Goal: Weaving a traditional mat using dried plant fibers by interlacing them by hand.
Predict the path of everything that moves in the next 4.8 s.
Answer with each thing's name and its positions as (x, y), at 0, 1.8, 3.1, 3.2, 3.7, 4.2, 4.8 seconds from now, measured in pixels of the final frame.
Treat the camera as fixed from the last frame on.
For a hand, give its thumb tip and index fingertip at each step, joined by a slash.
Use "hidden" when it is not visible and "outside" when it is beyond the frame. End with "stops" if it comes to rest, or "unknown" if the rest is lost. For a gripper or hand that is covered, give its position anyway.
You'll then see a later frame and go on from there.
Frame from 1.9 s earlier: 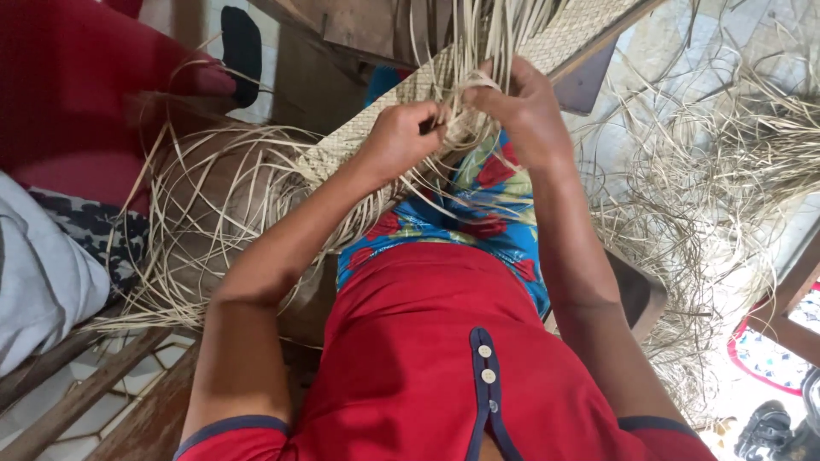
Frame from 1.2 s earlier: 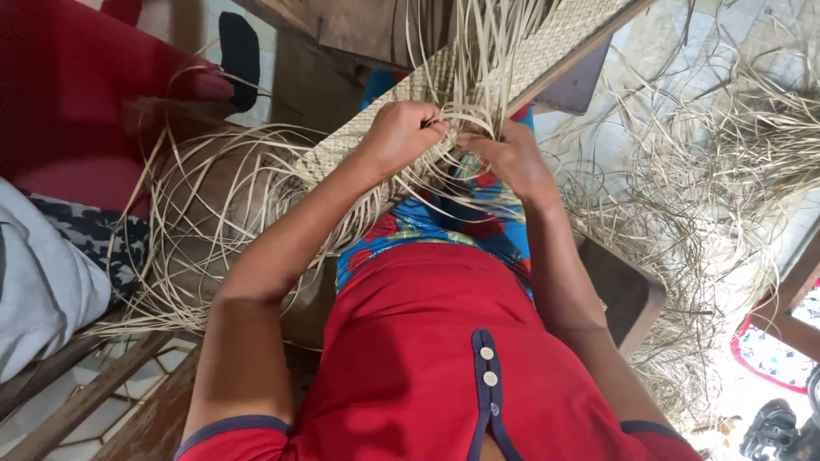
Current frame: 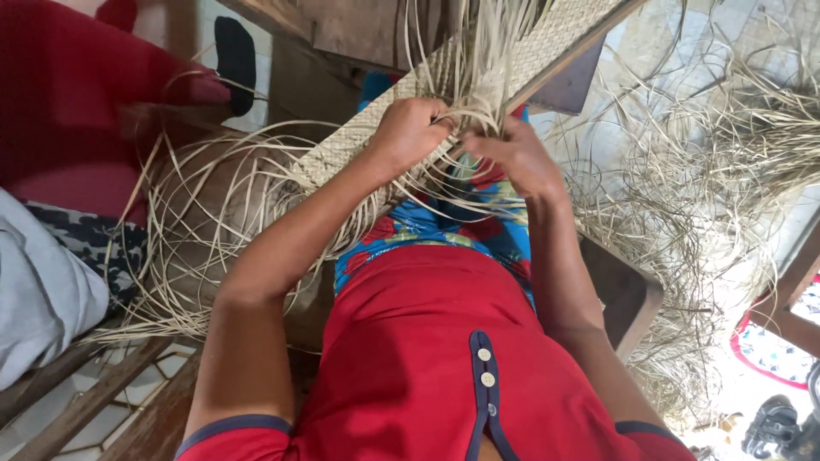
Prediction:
right hand: (465, 145)/(472, 135) (562, 198)/(585, 180) (454, 123)/(453, 117) (441, 145)/(439, 144) (328, 282)/(307, 263) (455, 117)/(451, 105) (454, 116)/(449, 108)

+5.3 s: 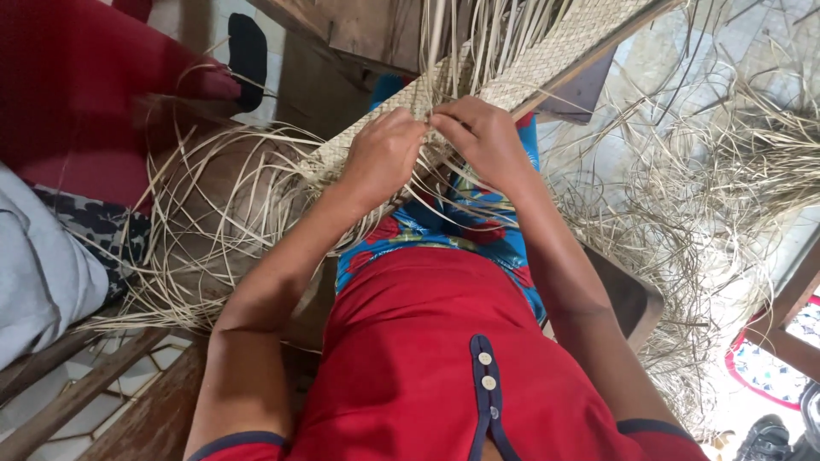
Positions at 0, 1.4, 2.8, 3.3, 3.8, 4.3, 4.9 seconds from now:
left hand: (420, 134)/(426, 134) (433, 140)/(430, 136) (439, 138)/(434, 145) (440, 126)/(438, 126) (444, 128)/(442, 122) (444, 125)/(438, 132) (448, 112)/(447, 109)
right hand: (435, 115)/(432, 112) (450, 109)/(445, 108) (456, 124)/(456, 128) (446, 122)/(444, 112) (459, 146)/(470, 133) (462, 142)/(464, 138) (464, 122)/(476, 125)

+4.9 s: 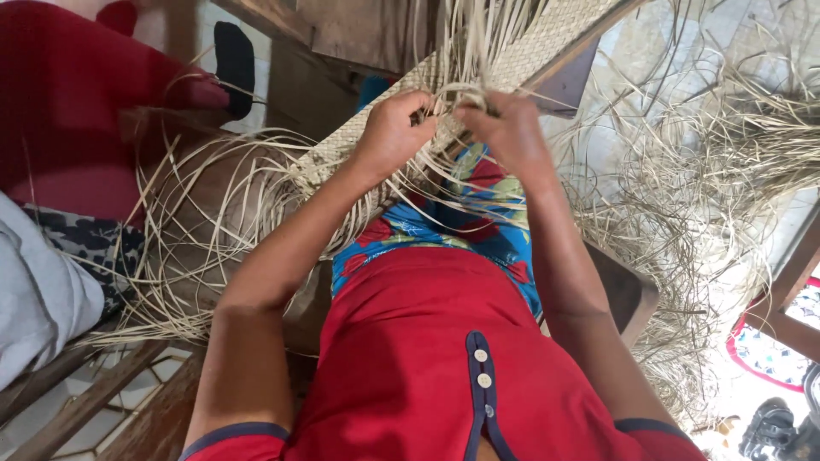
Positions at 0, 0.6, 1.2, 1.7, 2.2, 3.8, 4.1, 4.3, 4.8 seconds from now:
left hand: (436, 113)/(435, 110) (441, 109)/(431, 134) (445, 123)/(432, 132) (442, 113)/(437, 113) (456, 114)/(449, 112) unknown
right hand: (452, 122)/(463, 125) (453, 139)/(465, 125) (449, 112)/(455, 111) (468, 103)/(471, 115) (491, 111)/(528, 72) (577, 233)/(577, 240) (594, 202)/(602, 191) (533, 151)/(527, 141) (444, 112)/(442, 105)

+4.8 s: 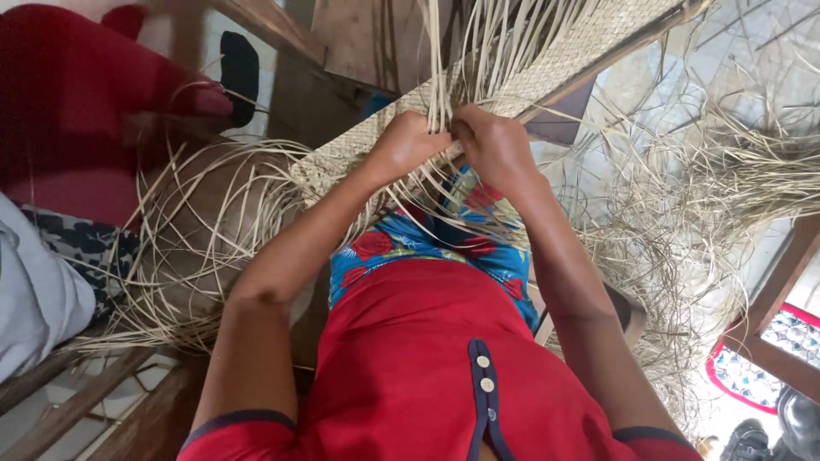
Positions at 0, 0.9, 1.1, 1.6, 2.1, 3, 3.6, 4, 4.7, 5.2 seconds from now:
partly woven straw mat: (464, 105) (464, 126) (466, 126) (462, 112) (461, 107) (465, 104) (461, 116) (464, 114) (462, 105) (466, 107)
left hand: (458, 128)/(420, 146) (364, 175)/(372, 140) (269, 182)/(273, 169) (160, 261)/(158, 276) (419, 136)/(408, 116) (422, 142)/(415, 152) (424, 142)/(425, 144) (427, 144)/(431, 147) (422, 146)/(428, 144) (430, 132)/(429, 137)
right hand: (451, 128)/(449, 121) (337, 252)/(322, 224) (417, 172)/(412, 147) (468, 135)/(462, 130) (461, 133)/(459, 121) (427, 122)/(432, 120) (425, 172)/(440, 174) (434, 164)/(437, 161) (432, 125)/(456, 142) (451, 161)/(464, 154)

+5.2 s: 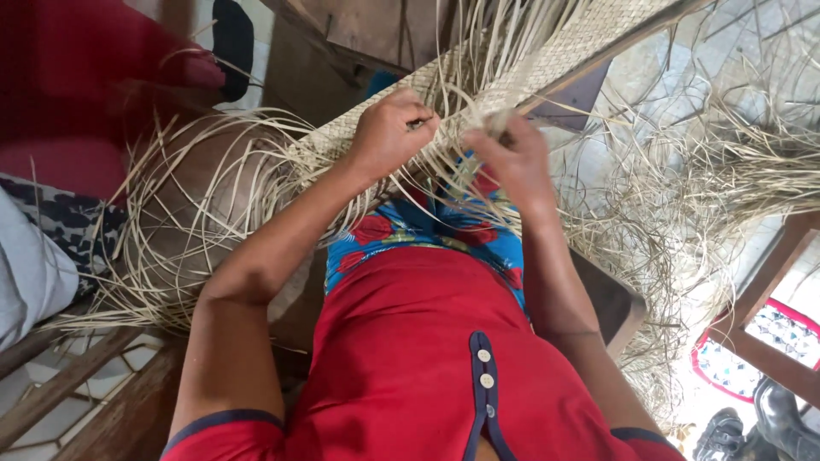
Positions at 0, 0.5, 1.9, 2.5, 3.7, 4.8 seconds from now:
left hand: (435, 115)/(433, 120) (440, 129)/(435, 132) (452, 111)/(454, 110) (456, 109)/(430, 124) (458, 98)/(452, 111) unknown
right hand: (457, 146)/(471, 139) (460, 89)/(454, 99) (478, 80)/(478, 82) (470, 132)/(481, 147) (475, 113)/(476, 121) (464, 173)/(474, 151)

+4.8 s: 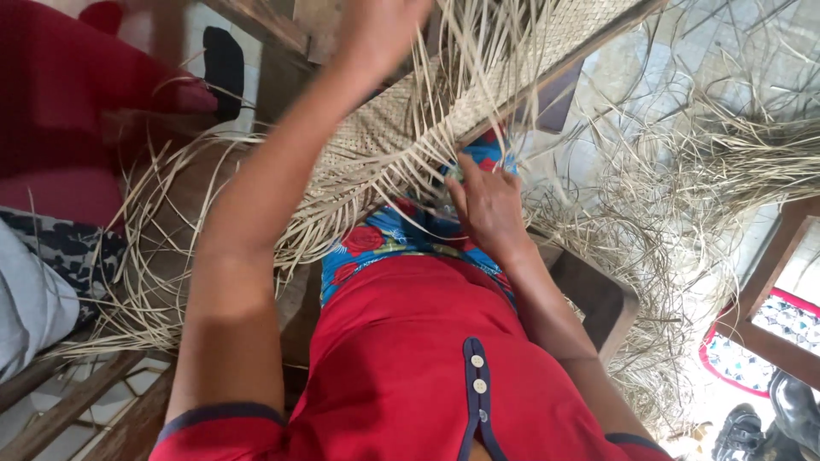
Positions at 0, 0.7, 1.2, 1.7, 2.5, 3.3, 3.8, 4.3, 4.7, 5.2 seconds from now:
partly woven straw mat: (455, 109) (450, 117) (456, 114) (456, 117) (450, 144) (454, 134) (456, 127) (461, 123) (468, 134) (435, 141)
right hand: (450, 183)/(458, 161) (529, 233)/(560, 222) (551, 216)/(571, 196) (508, 123)/(520, 119) (481, 134)/(484, 130) (478, 136)/(494, 126) (466, 142)/(474, 124) (443, 143)/(448, 133) (365, 247)/(371, 255) (446, 156)/(446, 141)

